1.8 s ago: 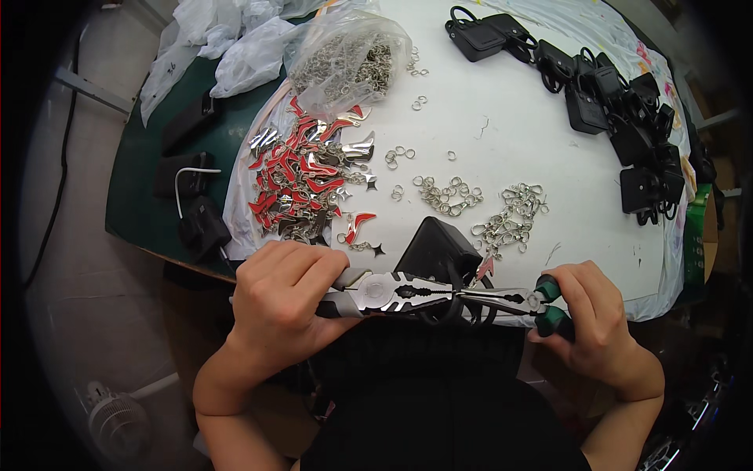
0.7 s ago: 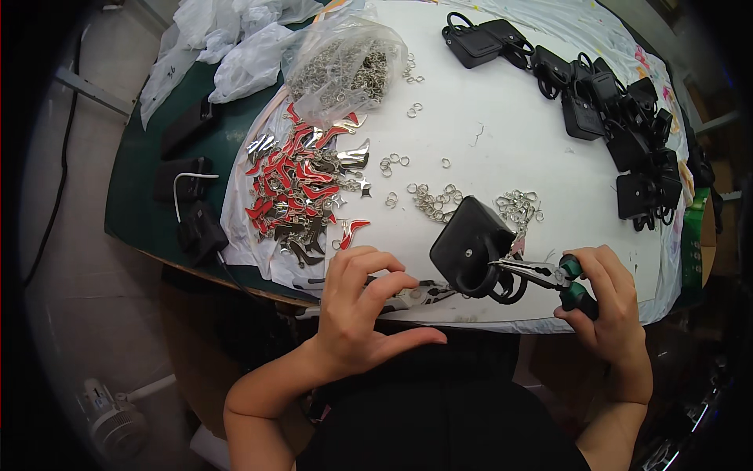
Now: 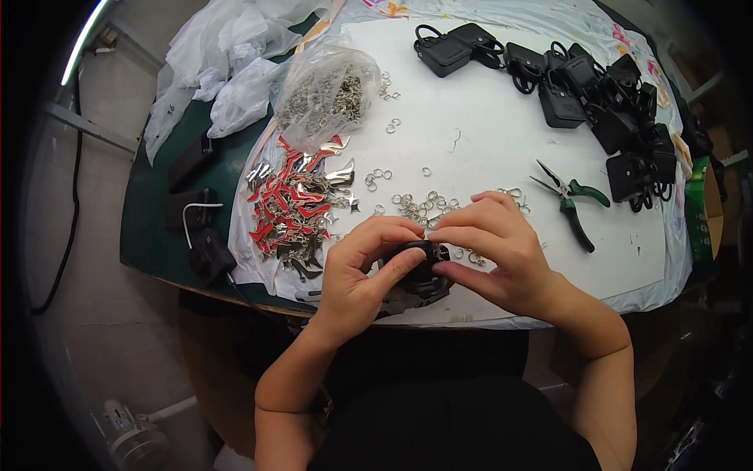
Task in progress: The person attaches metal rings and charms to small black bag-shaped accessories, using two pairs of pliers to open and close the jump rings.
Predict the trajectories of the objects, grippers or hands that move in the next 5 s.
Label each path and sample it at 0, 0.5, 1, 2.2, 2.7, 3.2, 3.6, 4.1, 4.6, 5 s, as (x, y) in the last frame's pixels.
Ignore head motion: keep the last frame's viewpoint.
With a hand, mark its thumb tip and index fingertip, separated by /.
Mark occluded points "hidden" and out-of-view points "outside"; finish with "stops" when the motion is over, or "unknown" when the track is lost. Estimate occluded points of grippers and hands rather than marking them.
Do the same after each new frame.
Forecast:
black mini handbag: (419, 268) (409, 272) (249, 367) hidden hidden hidden hidden hidden hidden hidden
black mini handbag: (442, 54) (442, 54) (442, 54) (442, 54) (442, 54) (442, 54) (440, 52) (475, 178) (451, 213) (446, 242)
silver jump ring: (426, 172) (426, 172) hidden (571, 140) (532, 162) (521, 174) (540, 152) (533, 175) (520, 213) (507, 236)
silver lobster clasp: hidden hidden hidden (503, 201) (486, 157) (498, 166) (507, 184) (518, 207) (506, 237) (495, 255)
left hand: (414, 255)/(420, 241) (394, 276)/(396, 258) (235, 396)/(230, 368) (506, 201)/(505, 185) (497, 142)/(493, 136) (499, 140)/(499, 138) (449, 66)/(417, 31) (466, 231)/(478, 144) (413, 230)/(451, 173) (433, 230)/(447, 211)
right hand: (442, 273)/(438, 240) (453, 232)/(440, 219) (432, 177)/(427, 166) (559, 147)/(557, 141) (522, 170)/(518, 164) (511, 176)/(506, 171) (527, 162)/(530, 157) (520, 188)/(516, 181) (511, 229)/(513, 222) (497, 247)/(499, 237)

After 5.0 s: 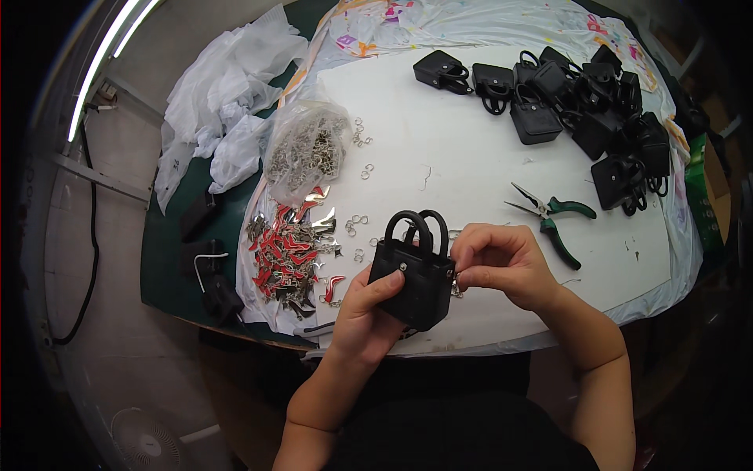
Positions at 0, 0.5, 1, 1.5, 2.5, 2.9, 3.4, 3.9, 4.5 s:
grey-handled combination pliers: (318, 339) (318, 339) (378, 333) (365, 333) (362, 318) (342, 319) (323, 327) (309, 334) (310, 330)
green-handled needle-nose pliers: (546, 213) (546, 213) (546, 213) (546, 213) (546, 213) (553, 211) (476, 320) (465, 328) (470, 321)
black mini handbag: (412, 280) (406, 283) (426, 256) (420, 277) (407, 306) (413, 311) (380, 320) (364, 327) (361, 327)
silver jump ring: (454, 274) (452, 266) (449, 264) (450, 273) (438, 308) (425, 309) (403, 323) (391, 329) (396, 322)
silver lobster clasp: (456, 290) hidden hidden hidden hidden (453, 312) hidden hidden hidden
left hand: (395, 271)/(414, 250) (412, 302)/(400, 242) (378, 350)/(358, 330) (357, 353)/(342, 344) (343, 337)/(322, 324) (330, 332)/(316, 305) (321, 335)/(307, 307) (309, 338)/(297, 312) (302, 332)/(293, 304)
right hand: (459, 281)/(459, 272) (457, 274)/(454, 263) (452, 268)/(458, 259) (450, 274)/(460, 267) (448, 307)/(460, 284) (555, 237)/(569, 192) (498, 344)/(499, 280) (489, 357)/(490, 287) (492, 355)/(491, 289)

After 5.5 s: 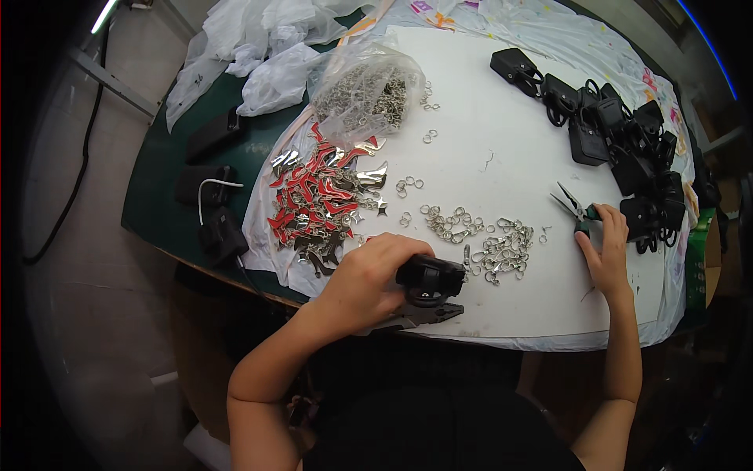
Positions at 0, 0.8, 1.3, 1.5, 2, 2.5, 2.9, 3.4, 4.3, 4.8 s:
black mini handbag: (431, 278) (435, 277) (435, 277) (435, 277) (435, 277) (435, 277) (435, 277) (434, 273) (435, 300) (441, 310)
high-heel shoe charm: hidden (370, 183) (387, 175) (392, 181) (388, 194) (394, 206) hidden hidden hidden hidden
silver jump ring: hidden (421, 182) (413, 227) (404, 234) (425, 213) (437, 215) (450, 249) (465, 293) (444, 274) (450, 284)
left hand: (418, 293)/(425, 253) (373, 182)/(367, 172) (391, 184)/(384, 177) (400, 196)/(392, 185) (379, 193)/(382, 171) (361, 194)/(376, 184) (441, 310)/(429, 285) (401, 253)/(385, 225) (433, 289)/(426, 260) (444, 295)/(441, 273)
right hand: (583, 233)/(596, 203) (426, 185)/(426, 183) (421, 229)/(415, 221) (415, 234)/(409, 227) (432, 215)/(425, 202) (444, 218)/(437, 207) (470, 218)/(463, 213) (470, 296)/(466, 287) (452, 282)/(446, 265) (454, 287)/(453, 272)

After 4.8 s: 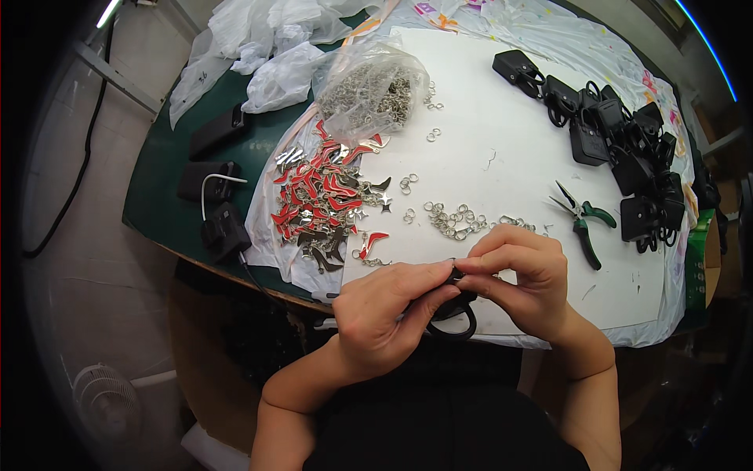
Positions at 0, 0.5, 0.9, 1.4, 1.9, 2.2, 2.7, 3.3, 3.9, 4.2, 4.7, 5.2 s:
grey-handled combination pliers: (329, 313) (329, 313) (329, 313) (329, 313) (403, 310) (389, 315) (407, 315) (409, 318) (396, 289) (389, 289) (374, 297) (373, 299)
green-handled needle-nose pliers: (580, 214) (580, 214) (580, 214) (580, 214) (580, 214) (580, 214) (580, 214) (580, 214) (583, 217) (570, 245) (541, 310) (536, 306)
black mini handbag: (447, 304) (438, 291) (421, 248) (430, 267) (458, 262) (478, 272) (468, 286) (474, 290) (468, 279) (468, 278) (456, 281) (451, 282)
high-heel shoe charm: hidden hidden (454, 242) (468, 244) (480, 246) (500, 257) (484, 278) (482, 285) (462, 265) (461, 265) (451, 271) (448, 270)
silver jump ring: (456, 278) (463, 281) (462, 274) (461, 268) (479, 280) (507, 292) (494, 321) (490, 327) (469, 299) (466, 300) (457, 310) (459, 304)
left hand: (450, 289)/(448, 266) (446, 292)/(444, 266) (447, 282)/(453, 279) (445, 273)/(445, 264) (397, 336)/(383, 312) (368, 337)/(357, 324) (374, 338)/(351, 317) (370, 338)/(353, 312) (351, 297)/(348, 272) (355, 295)/(362, 261) (347, 299)/(344, 266) (347, 303)/(349, 266)
right hand: (460, 281)/(460, 265) (467, 292)/(466, 268) (473, 279)/(481, 272) (467, 275)/(477, 274) (487, 284)/(491, 275) (510, 294)/(519, 284) (495, 320)/(505, 311) (497, 327)/(500, 321) (579, 246)/(601, 205) (569, 275)/(578, 234) (547, 337)/(565, 268) (533, 342)/(555, 276)

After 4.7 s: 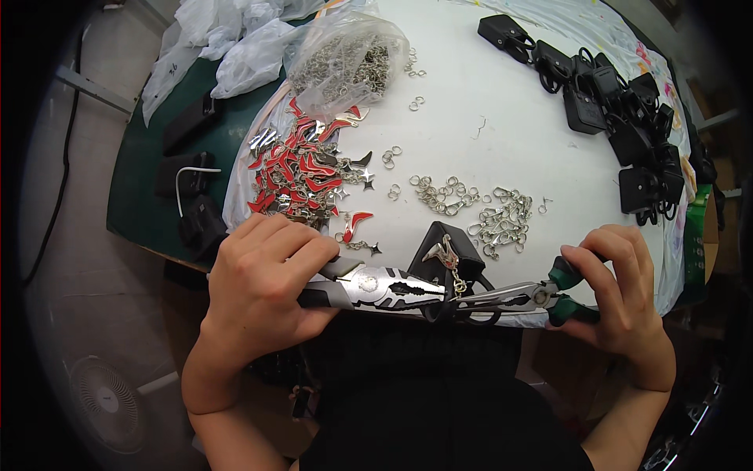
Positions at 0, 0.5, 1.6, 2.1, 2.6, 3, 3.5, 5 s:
grey-handled combination pliers: (359, 286) (359, 288) (366, 286) (330, 283) (330, 283) (330, 283) (330, 283) (366, 293)
green-handled needle-nose pliers: (545, 296) (539, 290) (537, 288) (564, 282) (555, 300) (553, 300) (542, 297) (574, 310)
black mini handbag: (448, 264) (443, 264) (443, 269) (469, 251) (458, 244) (452, 246) (425, 249) (480, 267)
high-heel shoe charm: (442, 253) (439, 251) (444, 254) (479, 236) (485, 248) (478, 250) (453, 248) (470, 278)
silver jump ring: (451, 297) (453, 290) (456, 286) (485, 278) (469, 307) (466, 310) (462, 302) (487, 324)
left hand: (331, 289)/(323, 255) (332, 293)/(329, 254) (349, 300)/(331, 256) (447, 328)/(427, 283) (459, 305)/(464, 297) (472, 317)/(459, 303) (464, 317)/(457, 314) (343, 318)/(319, 291)
right hand: (549, 320)/(569, 247) (535, 326)/(557, 255) (541, 325)/(558, 257) (557, 318)/(582, 251) (541, 325)/(572, 263) (540, 326)/(571, 263) (533, 332)/(549, 266) (554, 332)/(593, 265)

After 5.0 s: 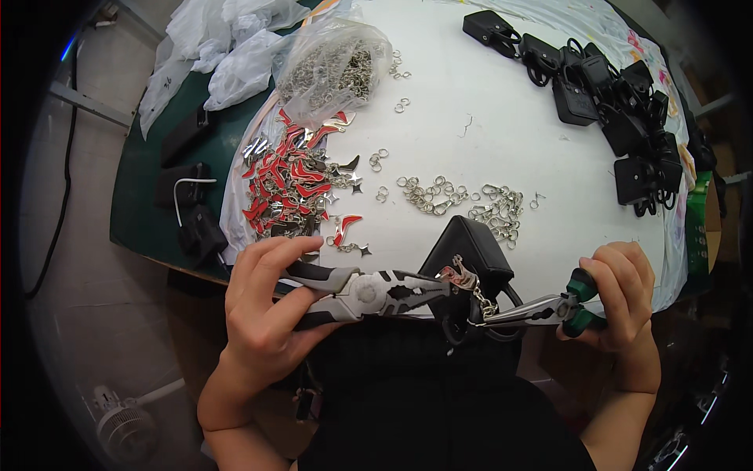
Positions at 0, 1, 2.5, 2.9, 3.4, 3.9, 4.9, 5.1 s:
grey-handled combination pliers: (355, 294) (359, 306) (392, 288) stops
green-handled needle-nose pliers: (565, 307) (552, 302) (559, 293) (577, 195) (581, 209) stops
black mini handbag: (468, 266) (437, 260) (467, 252) (457, 283) (448, 301) (204, 360) hidden hidden
high-heel shoe charm: (459, 277) (441, 266) (462, 254) (379, 291) (294, 323) (239, 341) hidden hidden
silver jump ring: (478, 323) (465, 304) (474, 294) (466, 271) hidden hidden hidden hidden
pile of black mini handbags: (608, 94) (608, 94) (608, 94) (608, 94) (608, 94) (608, 94) (638, 112) (619, 108)
left hand: (335, 319)/(309, 294) (318, 336)/(291, 304) (476, 328)/(456, 293) (445, 283)/(452, 254) (439, 314)/(436, 278) (191, 350)/(192, 334) (503, 180)/(509, 127) (513, 199)/(541, 152)
right hand: (547, 330)/(585, 260) (548, 328)/(579, 256) (552, 322)/(581, 253) (573, 219)/(589, 186) (457, 304)/(459, 278) (635, 154)/(651, 141) (636, 68)/(642, 72) (669, 129)/(674, 148)

